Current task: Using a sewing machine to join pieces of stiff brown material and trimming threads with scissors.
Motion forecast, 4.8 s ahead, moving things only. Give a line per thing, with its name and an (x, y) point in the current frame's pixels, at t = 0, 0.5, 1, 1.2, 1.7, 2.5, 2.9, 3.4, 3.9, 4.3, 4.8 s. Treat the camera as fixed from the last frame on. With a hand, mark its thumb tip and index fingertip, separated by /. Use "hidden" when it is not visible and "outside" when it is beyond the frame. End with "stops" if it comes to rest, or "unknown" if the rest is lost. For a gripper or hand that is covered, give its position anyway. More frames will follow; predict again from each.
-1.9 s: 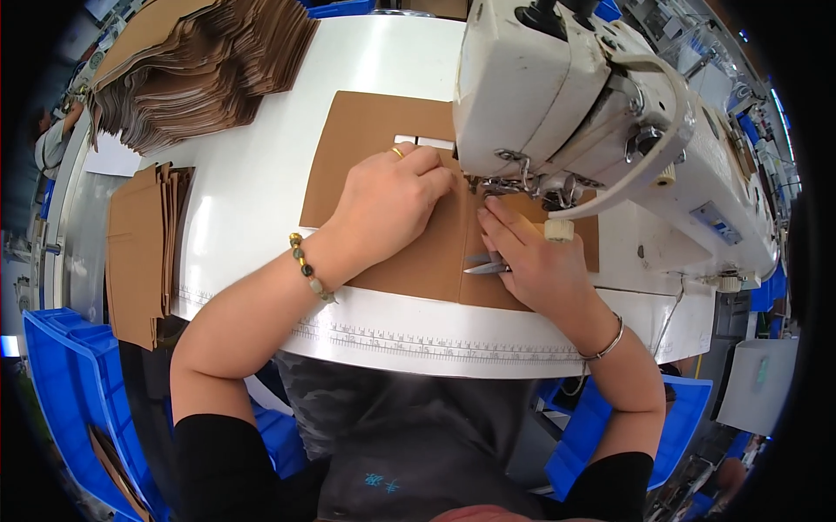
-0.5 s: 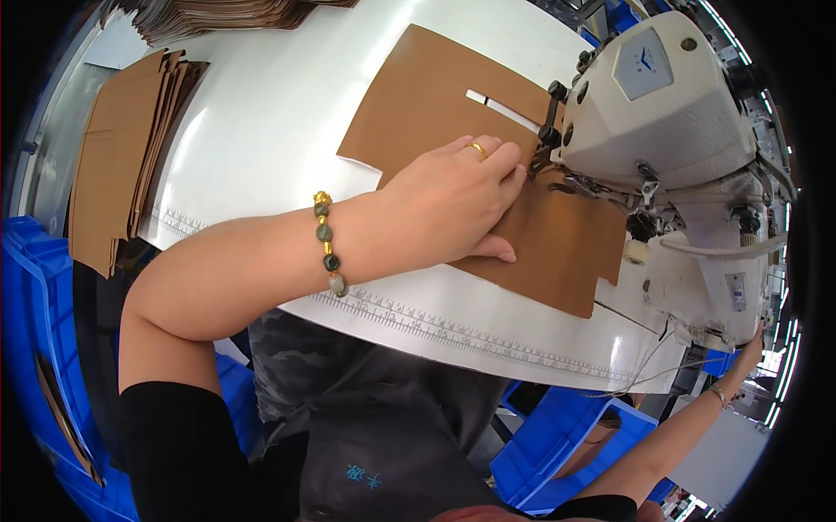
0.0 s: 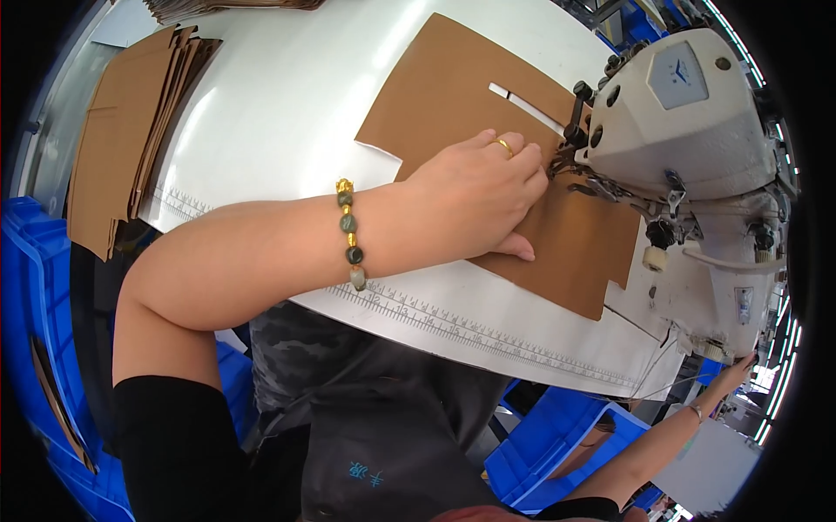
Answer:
red-handled thread snips: hidden hidden hidden hidden (540, 244) (523, 252) (521, 253) (527, 253) (534, 249) (588, 251) (540, 271)
slotted brown panel: (516, 172) (515, 171) (512, 172) (509, 172) (523, 176) (520, 167) (520, 168) (519, 168) (524, 164) (524, 164) (435, 213)
left hand: (518, 254)/(531, 167) (518, 252)/(525, 169) (512, 249)/(520, 172) (506, 245)/(525, 165) (508, 257)/(526, 161) (501, 241)/(522, 154) (496, 240)/(522, 154) (505, 237)/(528, 151) (512, 236)/(529, 150) (516, 234)/(522, 149) (392, 310)/(411, 203)
right hand: (751, 355)/(754, 351) (750, 360)/(743, 352) (739, 359)/(733, 350) (731, 367)/(723, 360) (554, 234)/(551, 186) (525, 244)/(523, 193) (529, 247)/(520, 197) (538, 251)/(526, 194) (531, 238)/(532, 198) (558, 233)/(550, 212) (528, 277)/(539, 260)

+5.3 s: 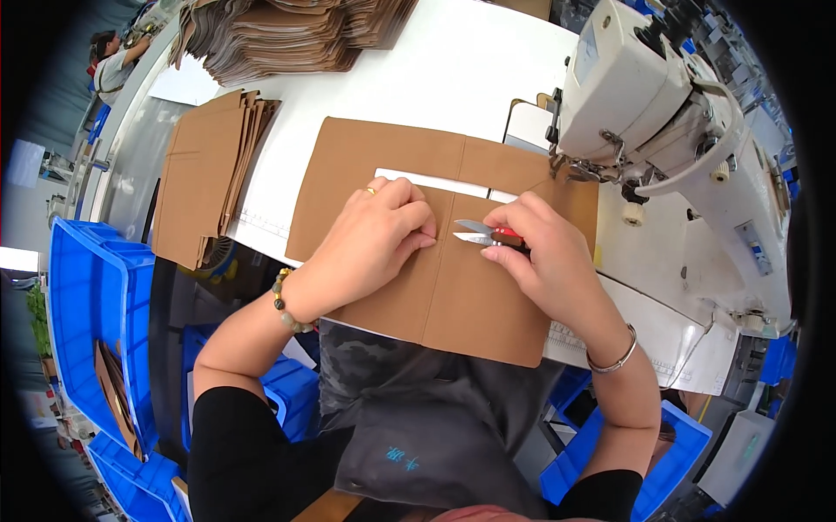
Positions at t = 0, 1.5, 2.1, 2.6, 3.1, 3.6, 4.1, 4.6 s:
red-handled thread snips: (494, 236) (463, 245) (487, 214) (491, 214) (480, 220) (491, 211) (489, 233) (488, 245)
slotted brown panel: (444, 241) (445, 233) (426, 237) (420, 241) (389, 201) (179, 186) (188, 189) (191, 183)
left hand: (421, 241)/(423, 226) (431, 233)/(431, 221) (278, 287)/(270, 284) (282, 274)/(283, 285) (292, 185)/(292, 199) (104, 211)/(95, 216) (252, 143)/(225, 128) (257, 126)/(239, 135)
right hand: (488, 254)/(497, 233) (464, 259)/(480, 248) (491, 219)/(501, 219) (500, 216)/(507, 216) (485, 225)/(495, 222) (487, 222)/(497, 213) (471, 245)/(486, 219) (465, 248)/(487, 223)

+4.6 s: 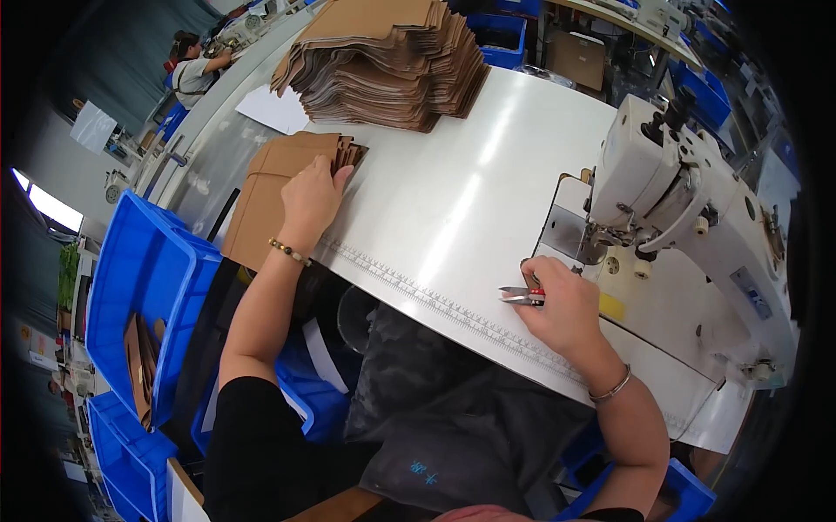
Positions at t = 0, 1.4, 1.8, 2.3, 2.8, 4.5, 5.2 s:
red-handled thread snips: (528, 296) (501, 313) (557, 312) (612, 322) (638, 366) (576, 301) (583, 304)
slotted brown panel: (366, 18) (474, 194) (502, 228) (525, 248) (578, 265) (578, 267) (572, 253)
left hand: (343, 164)/(325, 168) (469, 287)/(472, 279) (443, 290)/(458, 239) (510, 326)/(528, 251) (545, 333)/(570, 261) (557, 259)/(574, 248) (547, 236)/(556, 232)
right hand: (509, 297)/(529, 277) (521, 293)/(520, 269) (569, 307)/(568, 281) (623, 312)/(618, 286) (651, 363)/(650, 337) (585, 282)/(590, 283) (591, 293)/(593, 266)

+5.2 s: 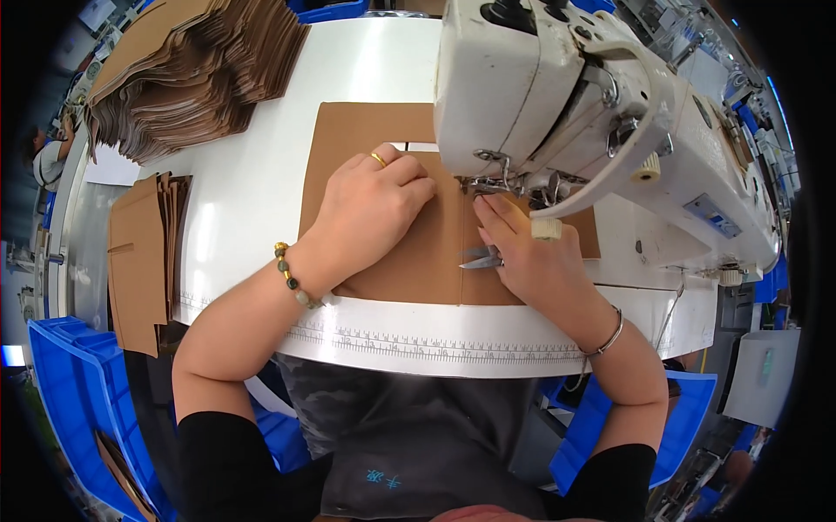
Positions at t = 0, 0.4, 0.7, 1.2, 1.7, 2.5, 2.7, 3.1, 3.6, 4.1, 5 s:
red-handled thread snips: (487, 258) (486, 260) (489, 261) hidden hidden hidden hidden hidden (491, 261) (482, 266) (534, 243)
slotted brown panel: (451, 209) (451, 206) (452, 205) (448, 200) (442, 197) (441, 197) (437, 198) (448, 198) (455, 198) (453, 190) (449, 184)
left hand: (414, 199)/(425, 191) (445, 269)/(447, 208) (446, 293)/(447, 205) (452, 281)/(458, 202) (449, 272)/(455, 199) (454, 268)/(462, 193) (450, 269)/(456, 196) (455, 272)/(468, 196) (446, 281)/(454, 198) (445, 267)/(448, 190) (448, 264)/(453, 184)
right hand: (493, 242)/(486, 212) (494, 239)/(485, 210) (493, 241)/(485, 210) (766, 264)/(756, 243) (784, 249)/(788, 244) (783, 257)/(778, 256) (775, 263)/(770, 258) (763, 293)/(762, 274) (508, 246)/(479, 203) (492, 256)/(460, 217) (510, 233)/(490, 225)

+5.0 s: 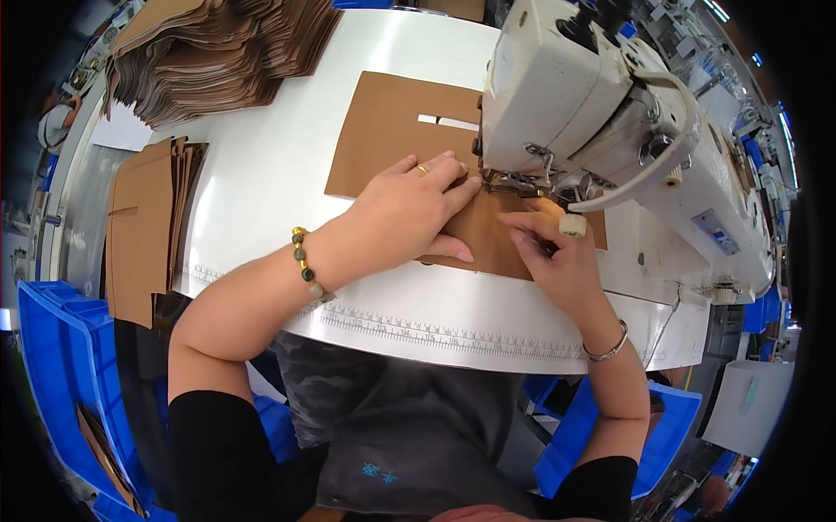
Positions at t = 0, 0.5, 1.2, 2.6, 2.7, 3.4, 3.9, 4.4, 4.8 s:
red-handled thread snips: (546, 244) (524, 284) (389, 265) (413, 233) (412, 234) (408, 236) (410, 224) (407, 237) (402, 246)
slotted brown panel: (470, 179) (396, 223) (364, 260) (365, 252) (364, 252) (301, 225) (122, 228) (144, 224) (144, 217)
left hand: (462, 257)/(474, 180) (369, 320)/(373, 235) (337, 259)/(331, 253) (231, 327)/(219, 322) (226, 321)/(218, 321) (186, 245)/(197, 250) (67, 265)/(62, 269) (129, 199)/(109, 192) (188, 6)/outside
right hand: (524, 233)/(505, 223) (515, 275)/(502, 260) (391, 279)/(401, 261) (411, 236)/(421, 231) (410, 237)/(420, 231) (405, 244)/(415, 231) (405, 233)/(417, 220) (396, 255)/(409, 228) (390, 259)/(402, 230)

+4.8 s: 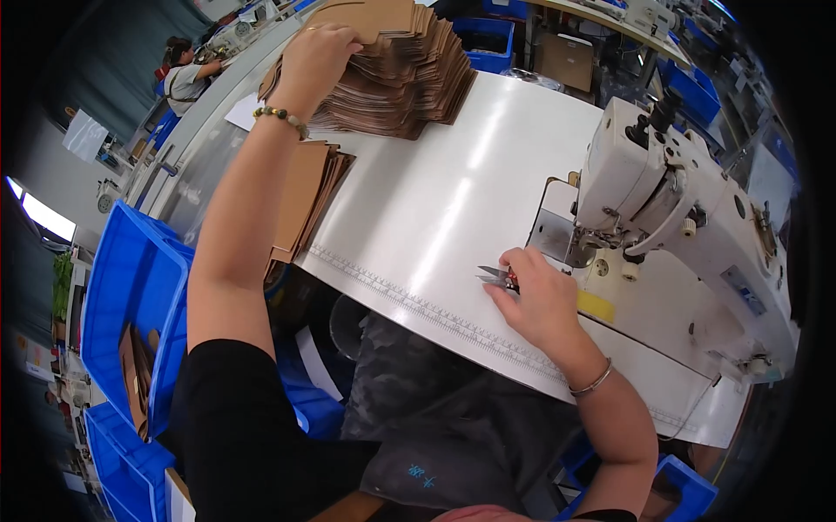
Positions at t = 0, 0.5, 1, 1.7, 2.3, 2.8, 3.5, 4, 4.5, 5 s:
left hand: (360, 38)/(355, 29) (356, 39)/(351, 29) (356, 46)/(352, 37) (357, 38)/(353, 34) (357, 35)/(343, 31) (402, 26)/(388, 17) (403, 33)/(392, 29) (407, 52)/(399, 49) (390, 43)/(391, 44) (389, 47)/(388, 47)

